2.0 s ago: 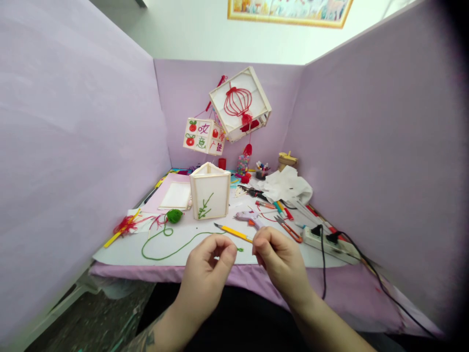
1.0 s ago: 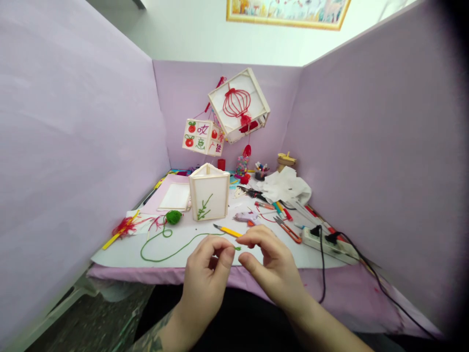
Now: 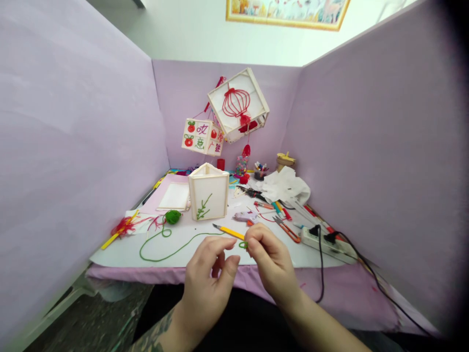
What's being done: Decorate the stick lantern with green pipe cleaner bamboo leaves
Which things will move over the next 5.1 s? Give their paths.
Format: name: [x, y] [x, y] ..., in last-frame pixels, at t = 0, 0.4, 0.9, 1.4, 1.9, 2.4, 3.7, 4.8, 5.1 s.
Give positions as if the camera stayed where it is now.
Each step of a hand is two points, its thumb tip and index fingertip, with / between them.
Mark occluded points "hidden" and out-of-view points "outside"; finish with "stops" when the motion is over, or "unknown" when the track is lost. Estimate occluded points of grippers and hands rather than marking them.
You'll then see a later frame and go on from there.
small green looped leaf piece: [243, 245] [238, 249] [237, 251] [239, 251] [238, 253] [239, 254] [236, 251] stops
left hand: [233, 255]/[236, 245] [235, 253]/[240, 242] [237, 254]/[241, 245] [238, 250]/[241, 257] [230, 254]/[234, 260] [232, 262]/[242, 256] [231, 251]/[234, 259] [232, 256]/[238, 247] [231, 252]/[235, 255]
right hand: [250, 239]/[251, 254] [243, 243]/[244, 254] [245, 248]/[246, 257] [246, 249]/[239, 250] [245, 252]/[243, 254] [243, 253]/[243, 261] [244, 251]/[236, 253] [245, 248]/[245, 256] [244, 248]/[245, 257]

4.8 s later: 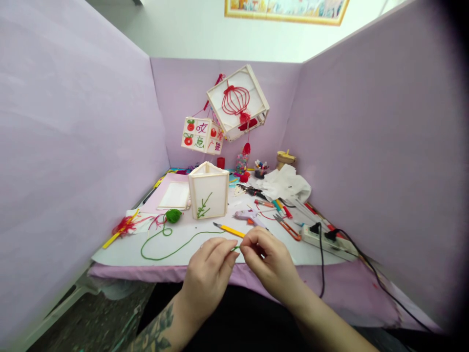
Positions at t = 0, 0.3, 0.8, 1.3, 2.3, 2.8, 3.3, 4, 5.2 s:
small green looped leaf piece: [237, 247] [238, 248] [222, 233] [214, 232] [217, 234] stops
lilac hot glue gun: [248, 218] [248, 218] [248, 218] [248, 217] [238, 236] stops
left hand: [232, 254]/[238, 245] [231, 250]/[235, 253] [220, 235]/[220, 241] [214, 230]/[213, 236] [214, 234]/[215, 239] stops
right hand: [245, 246]/[245, 254] [244, 246]/[245, 255] [263, 220]/[260, 222] [250, 223]/[256, 221] [236, 246]/[235, 245] stops

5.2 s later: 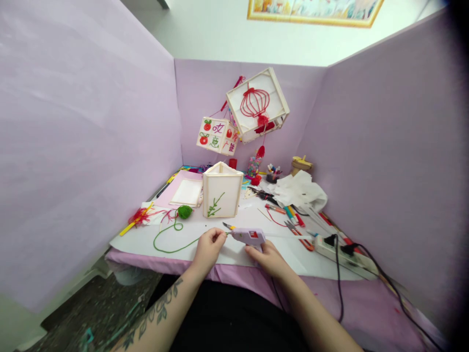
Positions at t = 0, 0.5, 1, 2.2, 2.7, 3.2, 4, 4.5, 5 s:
triangular stick lantern with white panels: [222, 192] [222, 192] [222, 192] [222, 192] [222, 192] [222, 192] [229, 196] [233, 200] [234, 201]
small green looped leaf piece: [228, 234] [227, 234] [227, 233] [221, 231] [221, 233] [214, 233] [212, 211] [218, 207] [218, 208]
lilac hot glue gun: [251, 238] [251, 237] [251, 238] [265, 225] [257, 229] [267, 237] stops
left hand: [226, 234]/[226, 239] [225, 233]/[225, 238] [225, 233]/[225, 238] [223, 228]/[219, 233] [220, 232]/[218, 236] [212, 229]/[210, 233] [207, 209]/[209, 216] [214, 211]/[215, 218] [215, 212]/[215, 219]
right hand: [247, 248]/[243, 243] [246, 247]/[242, 242] [246, 248]/[242, 244] [265, 220]/[270, 232] [263, 224]/[268, 233] [235, 210]/[237, 204] [247, 203]/[251, 205] [247, 209]/[250, 209] [248, 209]/[251, 212]

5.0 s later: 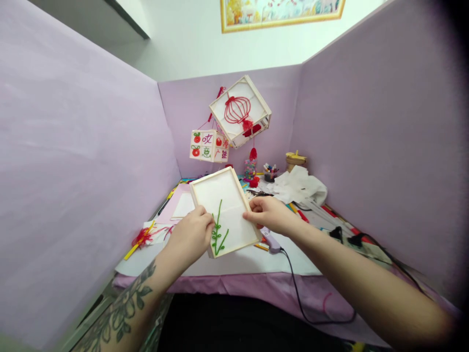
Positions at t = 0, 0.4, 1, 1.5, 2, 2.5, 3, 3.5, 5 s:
triangular stick lantern with white panels: [225, 211] [225, 212] [225, 214] [225, 215] [226, 215] [225, 223] [224, 237] [234, 221] [237, 276]
small green looped leaf piece: [214, 219] [214, 220] [212, 223] [213, 224] [214, 226] [211, 230] [216, 244] [224, 224] [237, 262]
left hand: [211, 223]/[213, 230] [212, 223]/[212, 231] [202, 219]/[204, 221] [209, 226]/[210, 232] [208, 222]/[203, 227] [202, 233]/[199, 215] [198, 241]/[203, 223] [199, 265]/[221, 239] [205, 253]/[218, 239]
right hand: [244, 216]/[247, 218] [243, 217]/[248, 219] [244, 218]/[247, 219] [243, 218]/[247, 220] [244, 219]/[247, 221] [243, 227]/[248, 227] [247, 248]/[249, 249] [254, 237]/[254, 238] [249, 256]/[240, 262]

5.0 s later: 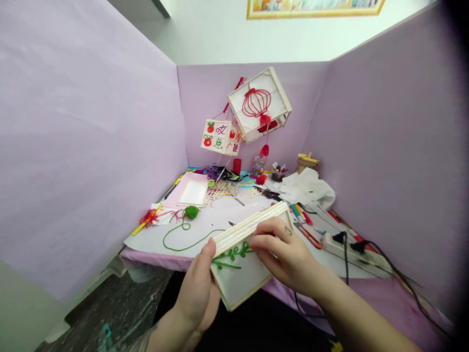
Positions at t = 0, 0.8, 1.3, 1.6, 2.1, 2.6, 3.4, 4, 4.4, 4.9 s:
triangular stick lantern with white panels: [248, 258] [247, 262] [258, 263] [257, 264] [257, 263] [257, 262] [256, 259] [183, 218] [175, 217] [193, 216]
small green looped leaf piece: [246, 247] [244, 253] [247, 249] [247, 248] [246, 249] [245, 248] [243, 246] [170, 217] [161, 217] [178, 215]
left hand: [215, 236]/[227, 225] [221, 238]/[231, 229] [221, 237]/[233, 233] [220, 238]/[232, 232] [219, 238]/[230, 231] [219, 238]/[229, 230] [215, 238]/[228, 230] [138, 224]/[157, 209] [129, 230]/[150, 208] [148, 226]/[165, 208]
right hand: [258, 243]/[249, 247] [250, 243]/[252, 248] [278, 232]/[283, 240] [272, 249]/[268, 255] [268, 255]/[259, 258] [267, 256]/[249, 247] [272, 251]/[259, 250] [316, 221]/[315, 220] [266, 205]/[268, 205] [268, 191]/[266, 191]

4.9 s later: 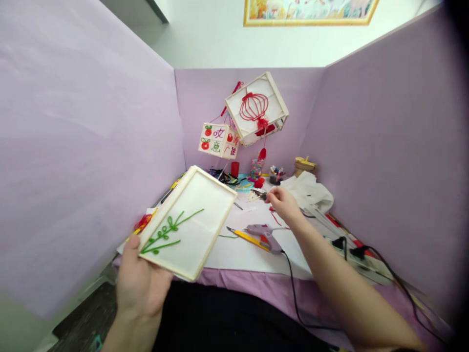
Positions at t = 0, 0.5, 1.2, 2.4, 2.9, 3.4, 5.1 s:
triangular stick lantern with white panels: [189, 224] [251, 242] [253, 245] [253, 246] [254, 248] [224, 205] [223, 194]
small green looped leaf piece: [174, 223] [237, 240] [241, 243] [241, 243] [257, 236] [340, 209] [284, 228]
thin wooden stick: [267, 196] [270, 257] [268, 254] [271, 253] [298, 253] [388, 233] [310, 234]
left hand: [142, 235]/[160, 215] [199, 239]/[214, 222] [203, 239]/[220, 224] [200, 241]/[221, 227] [203, 243]/[221, 228] [190, 222]/[199, 209] [200, 209]/[202, 208]
right hand: [266, 196]/[265, 195] [260, 259]/[260, 253] [258, 257]/[256, 252] [262, 254]/[262, 250] [289, 251]/[295, 248] [361, 226]/[370, 229] [304, 232]/[305, 230]

